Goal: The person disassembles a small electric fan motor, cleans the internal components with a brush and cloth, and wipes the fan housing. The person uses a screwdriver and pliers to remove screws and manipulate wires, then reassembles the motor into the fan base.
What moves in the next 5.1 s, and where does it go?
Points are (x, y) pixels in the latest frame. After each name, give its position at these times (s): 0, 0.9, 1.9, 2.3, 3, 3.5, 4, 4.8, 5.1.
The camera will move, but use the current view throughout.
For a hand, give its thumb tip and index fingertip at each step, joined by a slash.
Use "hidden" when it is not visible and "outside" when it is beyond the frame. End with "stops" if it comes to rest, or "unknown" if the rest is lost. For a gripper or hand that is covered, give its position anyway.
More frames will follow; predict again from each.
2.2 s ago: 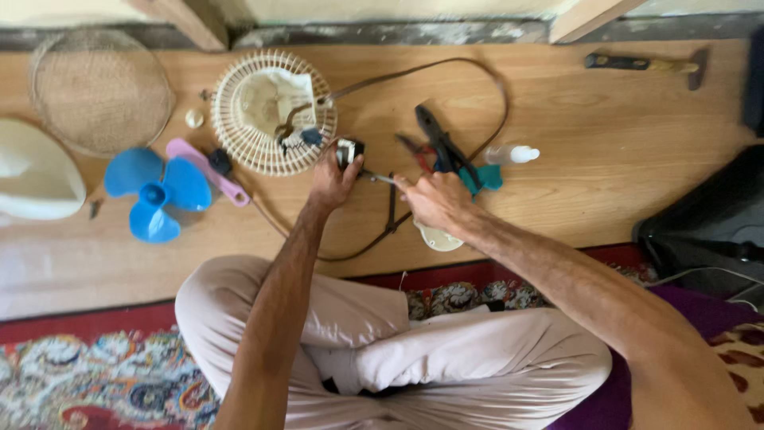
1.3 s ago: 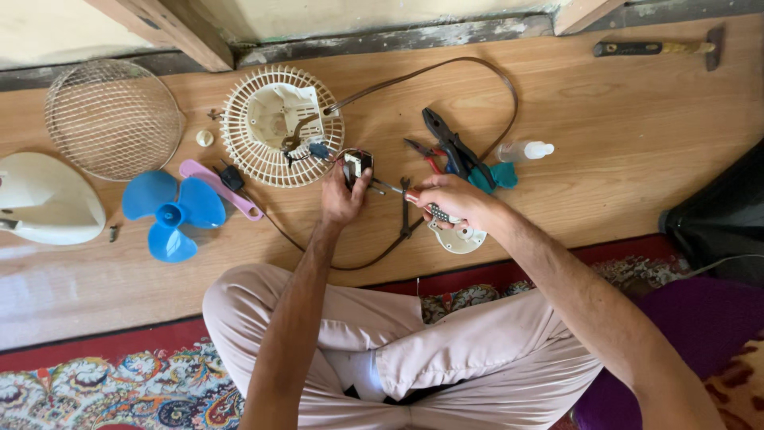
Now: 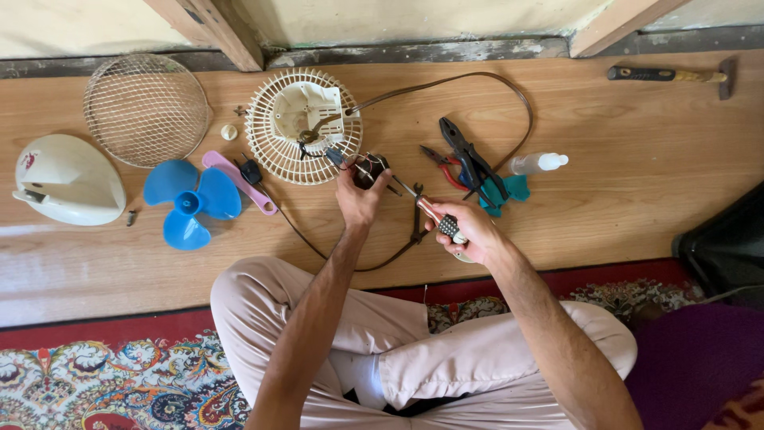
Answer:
screwdriver with patterned handle: (429, 209) (430, 211) (437, 207) (440, 200) (433, 193) stops
left hand: (387, 173)/(358, 163) (386, 157)/(360, 166) (384, 158)/(358, 165) (385, 157)/(359, 163) (383, 157)/(361, 162) (383, 156)/(363, 163) (381, 158)/(361, 161) (387, 157)/(364, 161) (387, 156)/(365, 162)
right hand: (437, 205)/(421, 205) (440, 206)/(425, 207) (447, 201)/(435, 204) (447, 193)/(434, 198) (437, 182)/(422, 188) (430, 185)/(421, 185) (427, 191)/(423, 185) (433, 195)/(421, 195) (430, 194)/(421, 186)

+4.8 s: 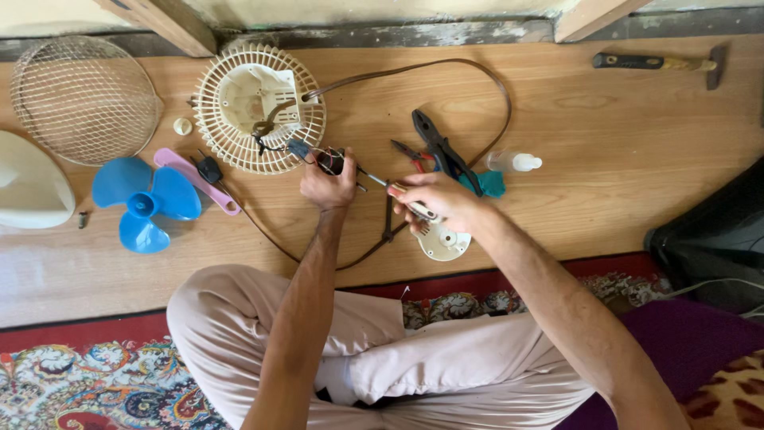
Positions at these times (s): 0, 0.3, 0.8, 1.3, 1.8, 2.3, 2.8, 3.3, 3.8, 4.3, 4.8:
small fan motor with wires: (331, 162) (332, 161) (333, 162) (330, 164) (333, 166) (336, 166) (340, 169) (359, 167) (366, 163) stops
screwdriver with patterned handle: (400, 195) (396, 187) (402, 175) (400, 183) (403, 199) (393, 177) (373, 169) (349, 160) stops
left hand: (350, 150)/(327, 154) (351, 148)/(328, 155) (351, 150)/(331, 156) (348, 152)/(328, 156) (354, 154)/(330, 157) (353, 161)/(332, 157) (345, 167)/(336, 157) (339, 156)/(352, 158) (349, 163)/(356, 155) (355, 170)/(356, 158) (371, 186)/(373, 165)
right hand: (396, 195)/(386, 192) (392, 194)/(385, 183) (388, 192)/(383, 180) (401, 204)/(390, 187) (409, 212)/(399, 191) (404, 188)/(405, 157) (393, 180)/(396, 146) (369, 185)/(371, 150) (387, 178)/(384, 147) (389, 180)/(388, 148) (387, 181)/(384, 143)

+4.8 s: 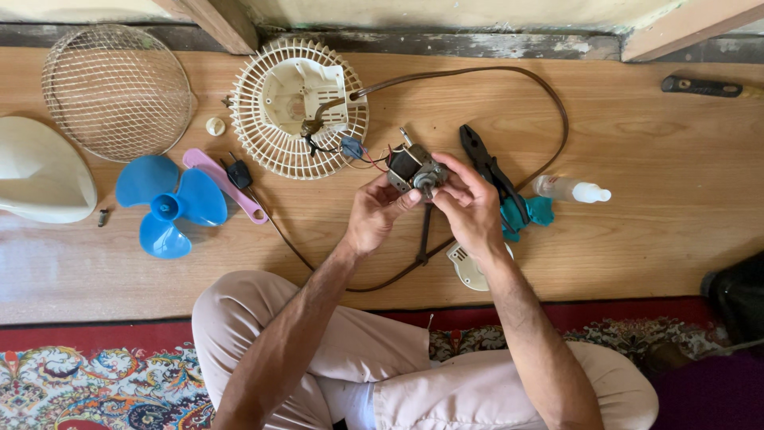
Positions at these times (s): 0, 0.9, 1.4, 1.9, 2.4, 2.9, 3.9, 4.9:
small fan motor with wires: (415, 170) (402, 166) (400, 163) (400, 164) (401, 164) (408, 170) stops
left hand: (417, 197)/(419, 175) (412, 194)/(402, 157) (411, 191)/(399, 157) (411, 192)/(399, 156) (405, 192)/(404, 170) (413, 198)/(411, 176) stops
right hand: (434, 194)/(435, 154) (438, 181)/(454, 197) (415, 201)/(439, 160) (431, 186)/(453, 204) (423, 198)/(431, 165) (430, 192)/(430, 178) (443, 181)/(457, 179) (448, 182)/(460, 187)

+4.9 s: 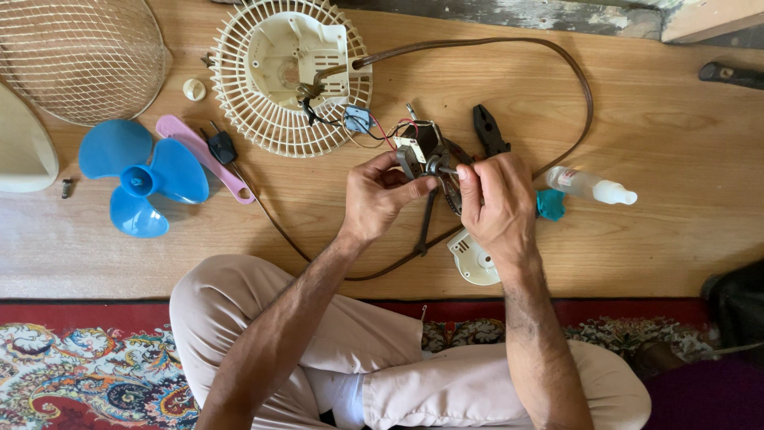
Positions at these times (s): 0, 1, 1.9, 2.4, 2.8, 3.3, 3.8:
left hand: (430, 183)/(422, 160) (423, 178)/(417, 158) (423, 176)/(414, 153) (425, 174)/(416, 148) (422, 172)/(414, 149) stops
right hand: (461, 166)/(474, 173) (452, 169)/(457, 155) (464, 178)/(478, 159) (451, 169)/(464, 174) (452, 172)/(455, 160) (445, 166)/(457, 164) (442, 177)/(450, 174)

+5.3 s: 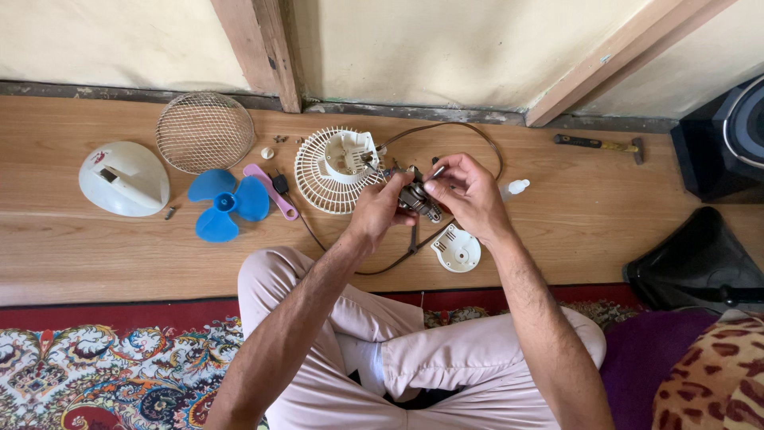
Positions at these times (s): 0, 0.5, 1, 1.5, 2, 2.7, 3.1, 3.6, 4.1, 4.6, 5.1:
small fan motor with wires: (409, 191) (413, 196) (417, 204) (419, 206) (420, 206) (421, 203) (417, 202) (418, 196) stops
left hand: (404, 176)/(415, 182) (408, 181)/(416, 193) (411, 187)/(420, 199) (407, 193)/(417, 199) (414, 197)/(420, 205) (413, 200)/(419, 206) (411, 203)/(414, 205) (408, 202)/(416, 203) (416, 204)/(422, 204) (414, 204)/(420, 209) (414, 206)/(419, 211)
right hand: (431, 186)/(436, 170) (443, 183)/(453, 162) (438, 197)/(444, 178) (441, 199)/(437, 191) (448, 199)/(446, 192) (434, 195)/(455, 208) (431, 214)/(441, 206) (447, 211)/(443, 197) (443, 196)/(460, 205) (442, 209)/(462, 214) (438, 210)/(460, 213)

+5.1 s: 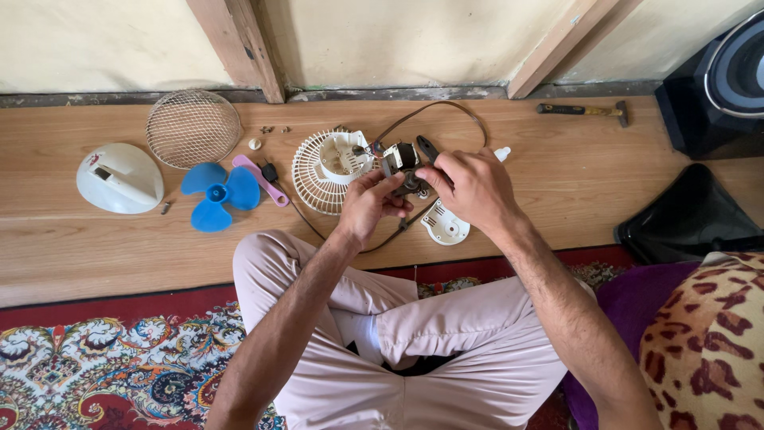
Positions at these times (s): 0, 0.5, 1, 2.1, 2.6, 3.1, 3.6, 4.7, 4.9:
small fan motor with wires: (402, 164) (402, 165) (406, 170) (404, 166) (411, 165) (413, 164) (416, 165) stops
left hand: (398, 175)/(405, 181) (398, 175)/(405, 179) (404, 179)/(409, 180) (408, 188)/(395, 170) (412, 189)/(400, 167) (407, 185)/(403, 165) (411, 187)/(406, 164) (416, 190)/(409, 166) (416, 192)/(408, 169)
right hand: (418, 173)/(441, 175) (425, 172)/(433, 171) (425, 188)/(434, 160) (427, 190)/(431, 187) (427, 187)/(424, 182) (424, 183)/(414, 185) (444, 173)/(420, 201) (438, 183)/(420, 186) (449, 180)/(418, 194)

